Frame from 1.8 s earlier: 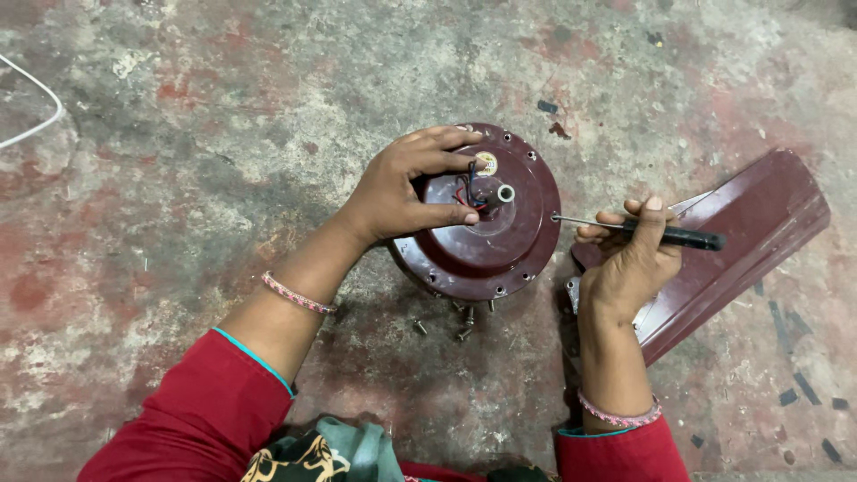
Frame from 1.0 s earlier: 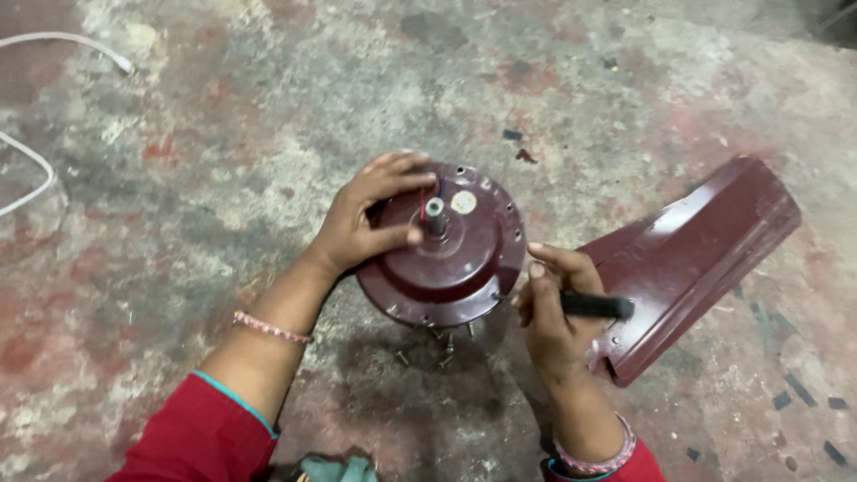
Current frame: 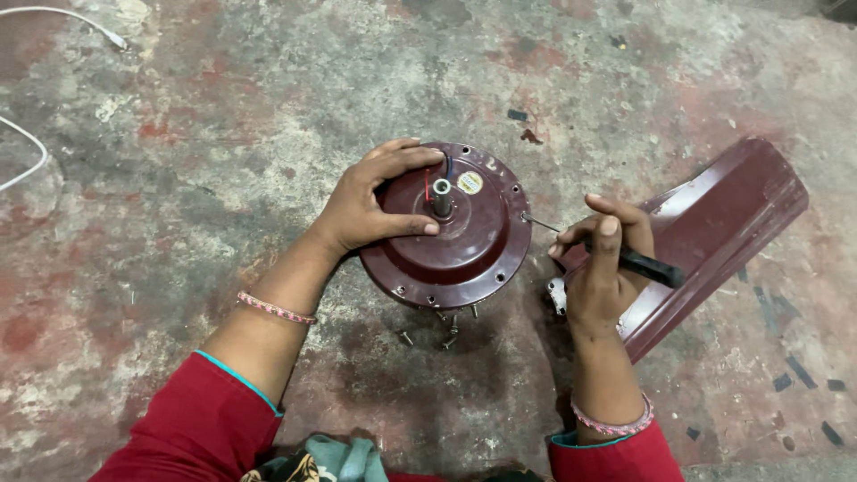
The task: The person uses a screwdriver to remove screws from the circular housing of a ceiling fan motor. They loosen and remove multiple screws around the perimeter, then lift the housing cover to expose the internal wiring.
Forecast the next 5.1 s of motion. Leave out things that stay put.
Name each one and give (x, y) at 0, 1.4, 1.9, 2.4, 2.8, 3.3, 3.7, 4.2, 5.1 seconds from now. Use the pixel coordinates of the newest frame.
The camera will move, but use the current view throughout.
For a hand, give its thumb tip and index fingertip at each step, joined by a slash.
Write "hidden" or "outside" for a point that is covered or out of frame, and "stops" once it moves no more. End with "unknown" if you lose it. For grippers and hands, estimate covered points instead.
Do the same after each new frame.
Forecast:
black-handled screwdriver: (612, 252) (601, 228) (571, 252) (594, 238) (611, 246) (619, 240) (625, 228) (624, 235) (633, 235)
left hand: (433, 235)/(437, 158) (449, 238)/(458, 185) (448, 228)/(457, 179) (445, 225)/(454, 177) (442, 218)/(449, 172) (440, 215)/(445, 167) (446, 215)/(447, 169) (439, 195)/(433, 151) (435, 227)/(439, 165)
right hand: (616, 218)/(600, 202) (581, 197)/(576, 188) (553, 219)/(554, 207) (567, 209)/(566, 194) (601, 221)/(603, 192) (630, 236)/(601, 237) (636, 218)/(614, 225) (628, 216)/(605, 226) (647, 219)/(608, 223)

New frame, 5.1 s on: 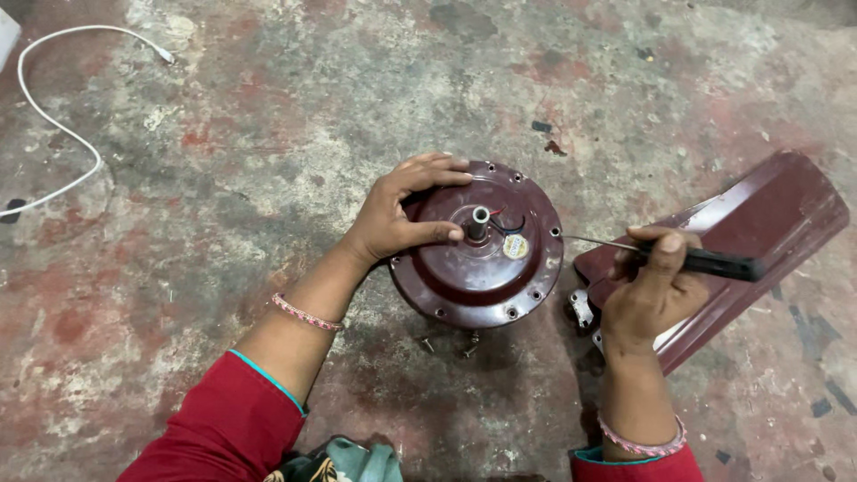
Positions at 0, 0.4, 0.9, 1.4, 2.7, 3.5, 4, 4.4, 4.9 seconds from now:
black-handled screwdriver: (664, 256) (628, 245) (643, 240) (644, 271) (621, 251) (646, 251) (643, 260) (625, 268) (627, 273)
left hand: (461, 242)/(467, 181) (465, 250)/(472, 180) (466, 247)/(471, 182) (463, 202)/(447, 155) (453, 216)/(460, 167) (443, 186)/(456, 160) (440, 184)/(447, 149) (427, 169)/(429, 135) (420, 161)/(434, 148)
right hand: (680, 240)/(638, 242) (610, 226)/(597, 234) (638, 224)/(612, 227) (641, 245)/(618, 264) (612, 218)/(591, 252) (645, 219)/(617, 237) (637, 226)/(603, 241) (616, 232)/(596, 237) (611, 240)/(595, 258)

